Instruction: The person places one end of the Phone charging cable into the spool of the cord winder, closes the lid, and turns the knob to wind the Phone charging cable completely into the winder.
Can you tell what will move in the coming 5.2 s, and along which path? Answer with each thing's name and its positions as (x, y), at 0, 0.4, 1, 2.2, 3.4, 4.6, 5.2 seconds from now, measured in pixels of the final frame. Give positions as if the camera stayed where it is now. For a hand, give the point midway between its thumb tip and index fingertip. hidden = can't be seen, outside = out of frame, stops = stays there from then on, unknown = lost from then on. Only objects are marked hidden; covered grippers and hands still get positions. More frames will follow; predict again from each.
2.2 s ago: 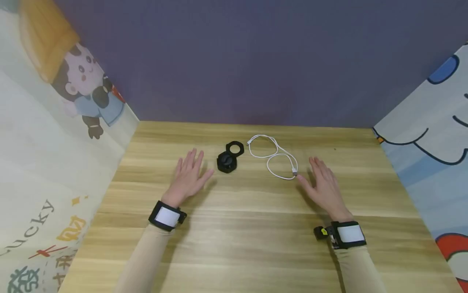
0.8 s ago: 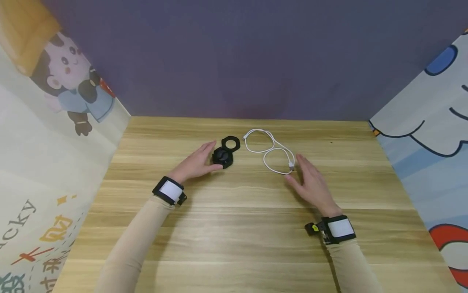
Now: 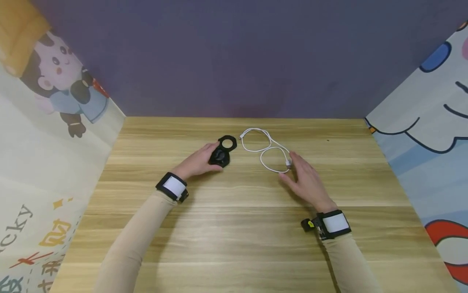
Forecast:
black cord winder: (220, 155) (220, 155) (222, 155) (238, 170) (245, 178) stops
left hand: (222, 155) (222, 156) (224, 157) (241, 173) (249, 182) stops
right hand: (289, 164) (286, 164) (279, 166) (258, 176) (251, 180) stops

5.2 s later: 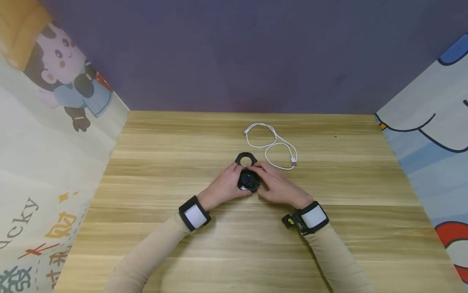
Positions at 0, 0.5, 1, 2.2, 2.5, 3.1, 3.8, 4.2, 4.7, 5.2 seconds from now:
right hand: (255, 179) (251, 177) (251, 179) (250, 181) (250, 181) (250, 181) (250, 181) (250, 181) (251, 176) (266, 151)

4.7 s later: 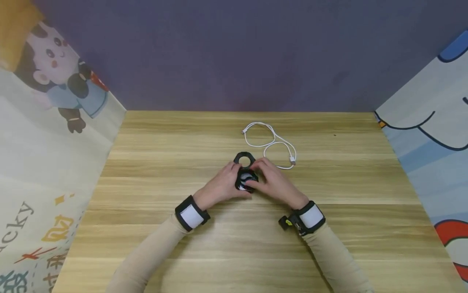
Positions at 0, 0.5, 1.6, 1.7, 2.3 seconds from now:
black cord winder: (246, 178) (246, 178) (246, 180) (245, 180) (253, 168)
white phone charging cable: (274, 142) (274, 142) (269, 143) (269, 143) (272, 131)
left hand: (249, 183) (247, 181) (245, 184) (245, 184) (250, 161)
right hand: (251, 176) (265, 151) (275, 132) (275, 132) (274, 119)

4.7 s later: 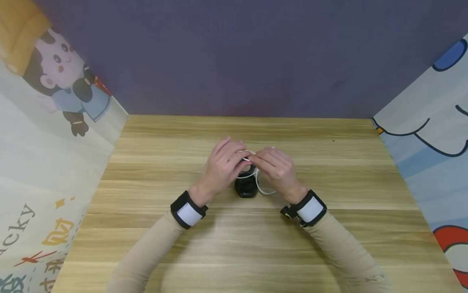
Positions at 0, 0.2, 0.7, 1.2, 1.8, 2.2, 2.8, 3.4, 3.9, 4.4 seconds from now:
white phone charging cable: (256, 169) (255, 169) (251, 157) (253, 154) (255, 150) (261, 149) (267, 148) (275, 148) (279, 147) (281, 148)
left hand: (252, 158) (250, 159) (245, 158) (237, 155) (224, 152) (225, 152) (224, 153) (219, 153) stops
right hand: (253, 160) (253, 160) (260, 157) (271, 153) (289, 148) (301, 144) (316, 143) (336, 143) (347, 142) (354, 144)

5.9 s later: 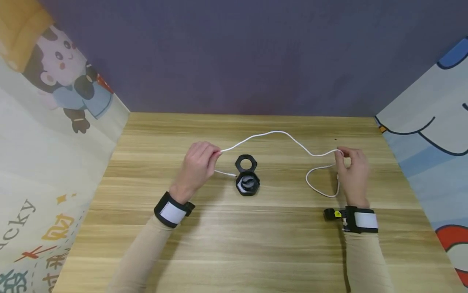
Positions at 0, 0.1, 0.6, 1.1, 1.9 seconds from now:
white phone charging cable: (283, 133) (282, 139) (276, 169) (274, 174) (276, 188)
left hand: (221, 151) (223, 151) (226, 149) (231, 150) (236, 157)
right hand: (343, 150) (336, 154) (316, 174) (305, 159) (251, 152)

